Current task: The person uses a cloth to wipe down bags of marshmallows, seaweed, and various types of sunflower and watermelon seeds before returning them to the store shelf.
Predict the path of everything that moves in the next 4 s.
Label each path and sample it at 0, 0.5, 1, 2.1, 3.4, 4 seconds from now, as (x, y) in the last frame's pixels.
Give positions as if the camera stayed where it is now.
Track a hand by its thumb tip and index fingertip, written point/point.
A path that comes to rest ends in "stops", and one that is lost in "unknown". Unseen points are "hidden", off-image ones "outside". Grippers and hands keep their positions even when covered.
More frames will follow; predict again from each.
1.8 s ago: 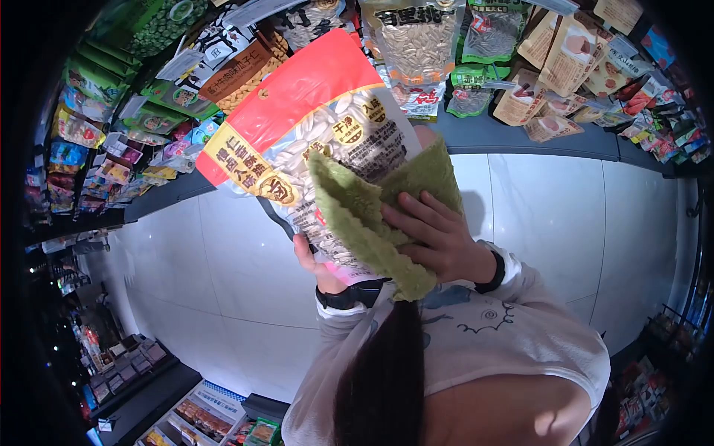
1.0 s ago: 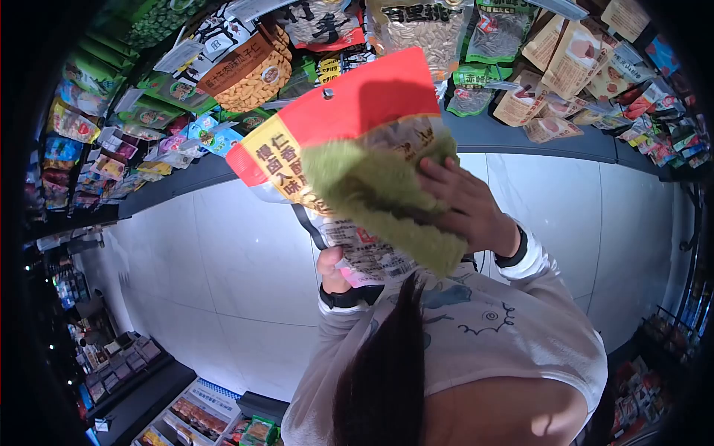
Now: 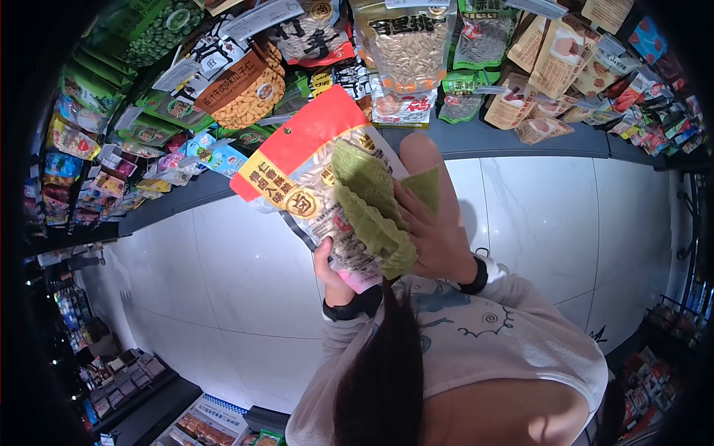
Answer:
red-topped seed bag: (329, 187) (304, 186) (453, 118) (292, 73) (297, 23) (312, 35)
green cleaning cloth: (377, 210) (373, 193) (458, 232) (370, 98) (353, 65) (453, 113)
left hand: (317, 241)/(344, 206) (313, 240)/(351, 185) (451, 181)/(406, 125) (250, 56)/(246, 53) (318, 36)/(290, 16) (383, 73)/(367, 52)
right hand: (393, 257)/(381, 235) (377, 246)/(382, 192) (507, 163)/(452, 154) (339, 114)/(357, 72) (337, 71)/(346, 61) (451, 109)/(456, 98)

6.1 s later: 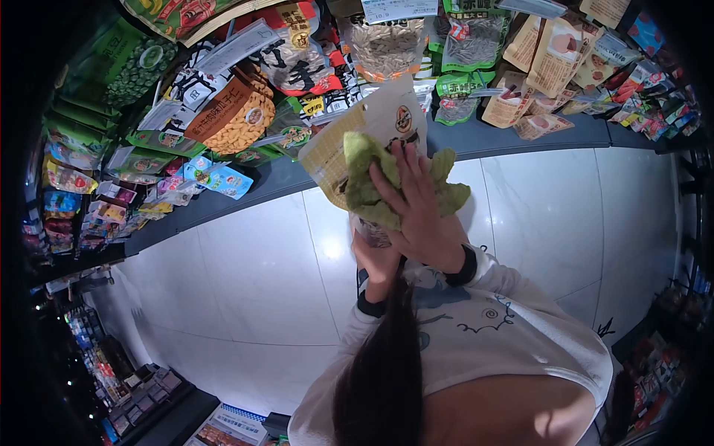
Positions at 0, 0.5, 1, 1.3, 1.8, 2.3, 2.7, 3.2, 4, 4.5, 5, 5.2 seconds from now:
green cleaning cloth: (390, 184) (406, 151) (434, 169) (431, 205) (492, 160) (421, 197) (378, 210) (383, 195) (389, 185) (456, 181) (394, 183) (410, 175)
clear and gold sunflower seed bag: (366, 151) (365, 168) (404, 168) (394, 165) (394, 177) (357, 178) (305, 170) (375, 180) (318, 177) (416, 159) (345, 179) (356, 183)
left hand: (395, 224)/(375, 205) (407, 226)/(379, 204) (420, 229)/(388, 199) (412, 230)/(379, 201) (387, 244)/(382, 209) (352, 236)/(354, 211) (338, 224)/(325, 212) (379, 234)/(357, 215) (317, 251)/(319, 209) (399, 215)/(381, 188) (368, 242)/(381, 200) (354, 242)/(379, 195)
right hand: (380, 213)/(371, 170) (420, 183)/(411, 142) (433, 190)/(435, 148) (423, 227)/(411, 196) (497, 170)/(474, 151) (430, 212)/(419, 187) (388, 255)/(363, 226) (368, 217)/(353, 179) (409, 194)/(397, 180) (445, 191)/(424, 174) (405, 220)/(383, 191) (417, 221)/(397, 193)

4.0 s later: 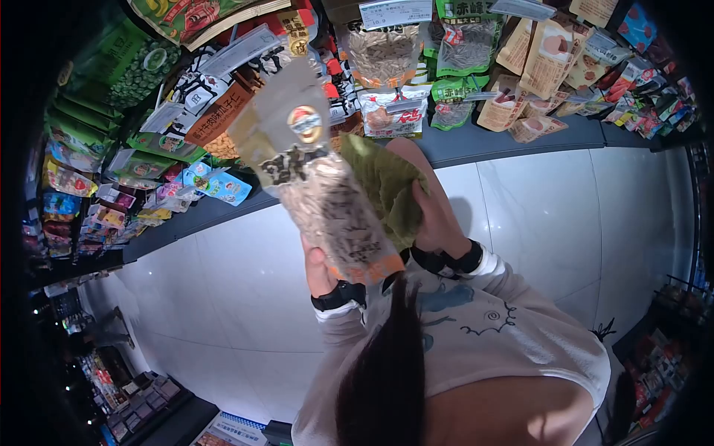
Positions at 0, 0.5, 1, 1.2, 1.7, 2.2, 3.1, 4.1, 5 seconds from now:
green cleaning cloth: (387, 187) (453, 181) (392, 182) (407, 174) (421, 194) (415, 202) (447, 230) (446, 149) (442, 142)
clear and gold sunflower seed bag: (318, 178) (413, 160) (344, 179) (355, 183) (357, 191) (320, 187) (411, 143) (400, 77) (398, 77)
left hand: (317, 251)/(319, 212) (397, 215)/(379, 189) (367, 241)/(379, 201) (354, 241)/(377, 196) (340, 260)/(364, 197) (296, 234)/(329, 179) (447, 213)/(399, 160) (417, 131)/(376, 101) (412, 117)/(374, 95)
right hand: (407, 196)/(395, 183) (442, 192)/(421, 176) (403, 219)/(381, 190) (415, 219)/(395, 191) (424, 233)/(409, 203) (433, 235)/(415, 211) (441, 224)/(428, 177) (443, 133)/(432, 109) (438, 114)/(437, 104)

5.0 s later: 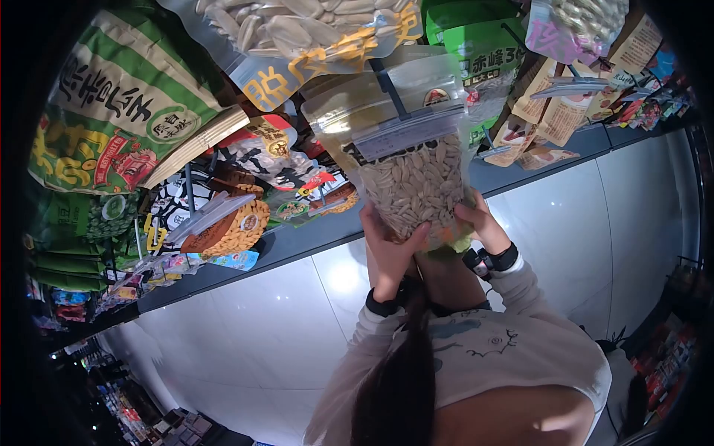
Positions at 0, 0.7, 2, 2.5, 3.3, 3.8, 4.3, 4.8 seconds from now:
green cleaning cloth: (457, 236) (485, 211) (530, 218) (556, 265) (503, 325) (538, 311) (499, 317) (466, 304)
clear and gold sunflower seed bag: (404, 162) (393, 136) stops
green 363 sunflower seed bag: (491, 80) (491, 80) (490, 129) (514, 172) (441, 277) (423, 281) (427, 288) (398, 276)
left hand: (426, 225)/(379, 196) (415, 192)/(379, 181) (496, 157)/(485, 143) (514, 199)/(501, 184) (416, 305)/(413, 290) (409, 320)/(401, 304) (425, 319)/(418, 308) (397, 315)/(396, 301)
right hand: (453, 207)/(450, 184) (500, 175)/(500, 163) (527, 177)/(522, 157) (559, 229)/(555, 214) (490, 315)/(491, 291) (581, 299)/(573, 290) (448, 325)/(446, 306) (436, 311)/(425, 293)

